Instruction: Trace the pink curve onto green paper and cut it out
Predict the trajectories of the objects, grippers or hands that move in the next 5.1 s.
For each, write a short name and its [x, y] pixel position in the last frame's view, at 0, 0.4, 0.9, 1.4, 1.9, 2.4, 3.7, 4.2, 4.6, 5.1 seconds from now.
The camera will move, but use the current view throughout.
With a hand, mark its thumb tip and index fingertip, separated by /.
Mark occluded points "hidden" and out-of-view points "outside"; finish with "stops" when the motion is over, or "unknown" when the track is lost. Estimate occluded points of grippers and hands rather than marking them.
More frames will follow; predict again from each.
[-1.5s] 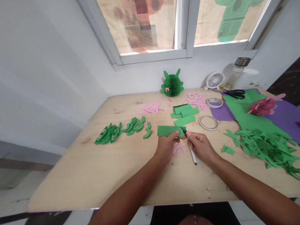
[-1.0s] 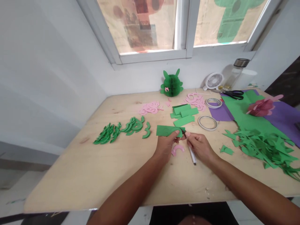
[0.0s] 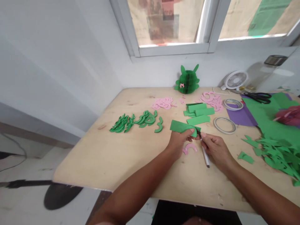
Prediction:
right hand: [201, 134]/[200, 145] [201, 133]/[197, 142] [201, 134]/[196, 142] stops

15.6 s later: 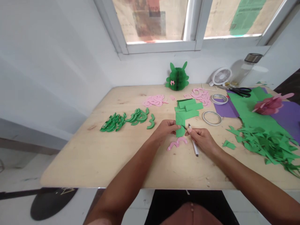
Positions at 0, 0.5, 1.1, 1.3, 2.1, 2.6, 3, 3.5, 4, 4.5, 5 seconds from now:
folded green paper strip: [180, 124] [180, 124] [180, 125] [180, 125] [180, 126] [180, 126] [180, 126] [179, 124] [188, 133] [182, 128] [183, 127]
small thread snips: [187, 129] [186, 129] [186, 130] [186, 130] [186, 130] [186, 130] [186, 130] [190, 126] [199, 125] [195, 123] [191, 127]
left hand: [183, 127]/[182, 129] [182, 128]/[181, 130] [181, 129]/[181, 130] [181, 129]/[180, 130] [181, 129]/[181, 131] [181, 130]/[181, 131] [182, 129]/[181, 131] [181, 127]/[180, 129] [190, 132]/[186, 135] [184, 126]/[180, 128] [185, 126]/[181, 128]
right hand: [187, 129]/[185, 137] [187, 129]/[185, 139] [186, 130]/[184, 138] [186, 130]/[184, 138] [187, 132]/[185, 139] [187, 132]/[186, 140] [187, 132]/[186, 138] [192, 125]/[187, 133] [189, 128]/[194, 133] [196, 122]/[189, 129] [191, 126]/[193, 138]

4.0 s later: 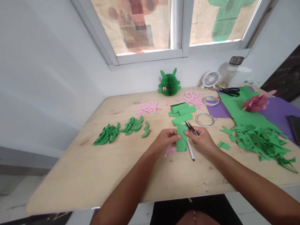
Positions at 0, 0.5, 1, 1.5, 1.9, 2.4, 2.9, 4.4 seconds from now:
folded green paper strip: [182, 138] [176, 133] stops
small thread snips: [192, 129] [188, 127] [184, 131] stops
left hand: [183, 137]/[181, 140] [177, 131]/[174, 134] stops
right hand: [183, 132]/[189, 137] [188, 126]/[183, 133] [184, 131]/[188, 142] [184, 130]/[192, 142] stops

